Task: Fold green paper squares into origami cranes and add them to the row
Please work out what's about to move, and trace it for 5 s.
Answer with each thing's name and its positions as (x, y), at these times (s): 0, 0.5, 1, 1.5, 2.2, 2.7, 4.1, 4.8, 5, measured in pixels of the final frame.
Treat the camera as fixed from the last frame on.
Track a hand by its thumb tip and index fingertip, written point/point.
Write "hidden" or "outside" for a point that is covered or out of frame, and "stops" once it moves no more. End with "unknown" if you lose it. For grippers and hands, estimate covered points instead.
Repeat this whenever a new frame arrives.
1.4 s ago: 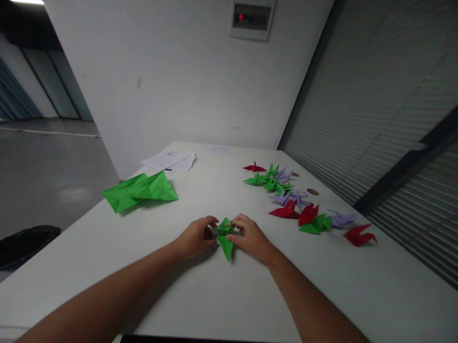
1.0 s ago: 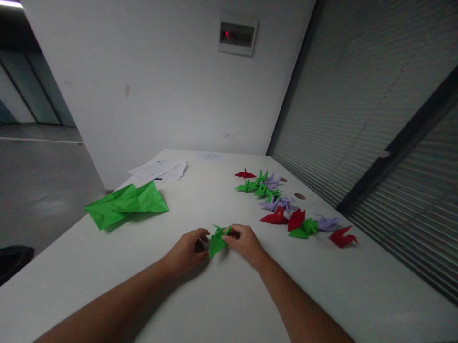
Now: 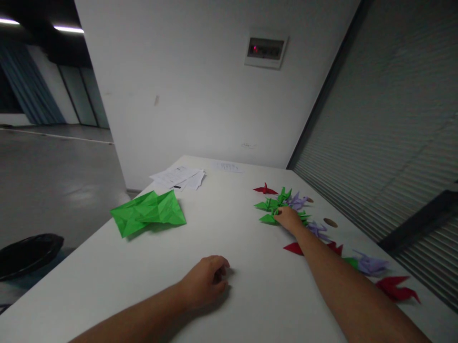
creased green paper square: (163, 209) (163, 209) (165, 210) (224, 269) (222, 273) (222, 270) (226, 272) (225, 260) (225, 260)
left hand: (220, 285)/(229, 273) (200, 243)/(201, 230) (160, 220)/(160, 222) (197, 267)/(209, 266) (218, 284)/(225, 254) (213, 284)/(210, 248) (215, 274)/(218, 243) (205, 250)/(207, 240) (201, 251)/(206, 248)
right hand: (276, 216)/(275, 218) (277, 216)/(276, 213) (269, 238)/(268, 242) (276, 244)/(274, 248) (212, 280)/(226, 248) (227, 285)/(235, 250) (234, 275)/(238, 246) (248, 257)/(251, 243) (248, 258)/(251, 248)

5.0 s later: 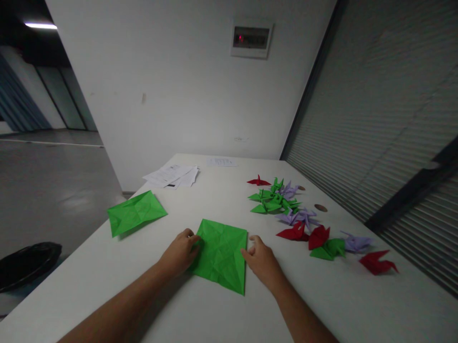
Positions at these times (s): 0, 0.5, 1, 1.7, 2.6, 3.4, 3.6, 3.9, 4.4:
creased green paper square: (220, 252) (218, 253) (220, 247) (219, 242) (222, 244) (217, 240) (218, 241) (222, 241) (223, 242)
left hand: (197, 246)/(202, 243) (196, 250)/(199, 229) (200, 239)/(197, 229) (199, 236)/(194, 237) (200, 238)/(193, 238) (194, 233)/(187, 217) (194, 234)/(188, 225) (196, 240)/(195, 232) (198, 237)/(195, 232)

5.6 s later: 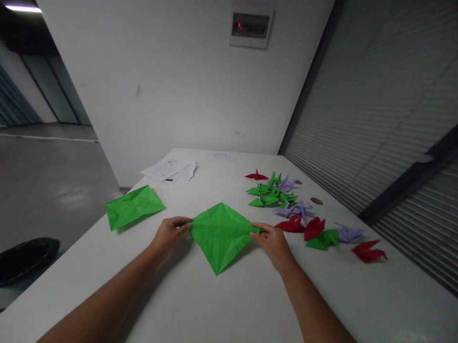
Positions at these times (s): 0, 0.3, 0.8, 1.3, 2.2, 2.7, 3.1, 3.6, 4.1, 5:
creased green paper square: (222, 234) (222, 237) (220, 238) (221, 237) (220, 231) (220, 236) (221, 241) (220, 245) (221, 252) (218, 248)
left hand: (192, 225)/(192, 221) (192, 225)/(192, 224) (191, 223)/(190, 223) (189, 221)/(189, 220) (189, 221)/(189, 217) (187, 219)/(186, 220) (186, 220)/(185, 220) (191, 224)/(188, 225) (195, 234)/(199, 234) (204, 258)/(213, 250)
right hand: (251, 233)/(249, 225) (251, 232)/(249, 226) (250, 229)/(253, 232) (254, 227)/(255, 228) (253, 229)/(252, 224) (256, 227)/(257, 229) (260, 225)/(262, 229) (252, 232)/(254, 231) (251, 236)/(250, 237) (220, 268)/(217, 244)

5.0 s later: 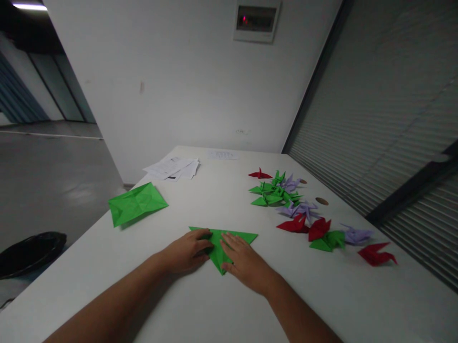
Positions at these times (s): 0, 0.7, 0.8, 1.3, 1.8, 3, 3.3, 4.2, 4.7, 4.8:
creased green paper square: (220, 247) (223, 245) (223, 245) (223, 245) (223, 248) (221, 226) (221, 225) (219, 237) (221, 233) (220, 233)
left hand: (205, 256)/(214, 248) (202, 245)/(210, 233) (202, 244)/(209, 234) (201, 244)/(207, 235) (200, 245)/(208, 236) (201, 227)/(203, 227) (203, 231)/(204, 224) (196, 224)/(190, 215) (190, 218)/(187, 219) (191, 218)/(187, 219)
right hand: (222, 267)/(219, 242) (245, 258)/(236, 233) (247, 256)/(237, 233) (255, 248)/(243, 232) (256, 243)/(247, 237) (235, 247)/(234, 237) (238, 242)/(236, 237) (242, 242)/(244, 242) (247, 235)/(252, 241) (248, 233)/(252, 238)

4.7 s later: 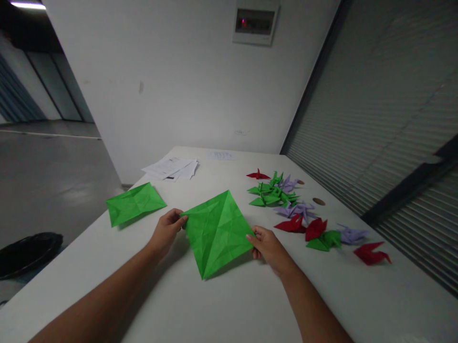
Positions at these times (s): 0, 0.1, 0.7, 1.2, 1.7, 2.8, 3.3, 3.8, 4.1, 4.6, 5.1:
creased green paper square: (218, 232) (218, 233) (220, 230) (220, 232) (224, 230) (222, 237) (221, 243) (218, 244) (219, 243) (217, 251) (221, 253)
left hand: (189, 217)/(185, 219) (189, 217)/(185, 219) (189, 219)/(187, 219) (189, 219)/(187, 218) (184, 217)/(185, 215) (190, 221)/(191, 220) (188, 218)/(186, 215) (184, 215)/(181, 215) (186, 215)/(182, 214) (196, 230)/(201, 229) (211, 267)/(223, 251)
right hand: (244, 235)/(249, 240) (246, 233)/(249, 237) (250, 230)/(250, 232) (253, 228)/(252, 225) (266, 227)/(262, 225) (255, 227)/(252, 227) (255, 227)/(256, 229) (255, 227)/(257, 230) (252, 228)/(255, 228) (247, 239)/(245, 239) (237, 245)/(231, 237)

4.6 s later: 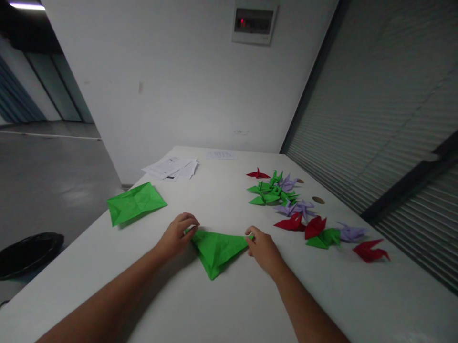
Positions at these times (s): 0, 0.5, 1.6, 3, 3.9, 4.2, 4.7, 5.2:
creased green paper square: (217, 250) (221, 251) (219, 251) (220, 251) (222, 231) (221, 226) (224, 233) (219, 249)
left hand: (197, 229)/(201, 227) (211, 265)/(223, 249) (206, 254)/(209, 233) (200, 243)/(207, 233) (194, 226)/(192, 231) (196, 226)/(194, 232) (200, 233)/(199, 232) (199, 235)/(198, 232)
right hand: (247, 238)/(245, 237) (237, 243)/(231, 235) (227, 259)/(234, 233) (246, 242)/(237, 237) (246, 229)/(249, 224) (240, 236)/(237, 230) (237, 239)/(236, 237) (244, 235)/(239, 234)

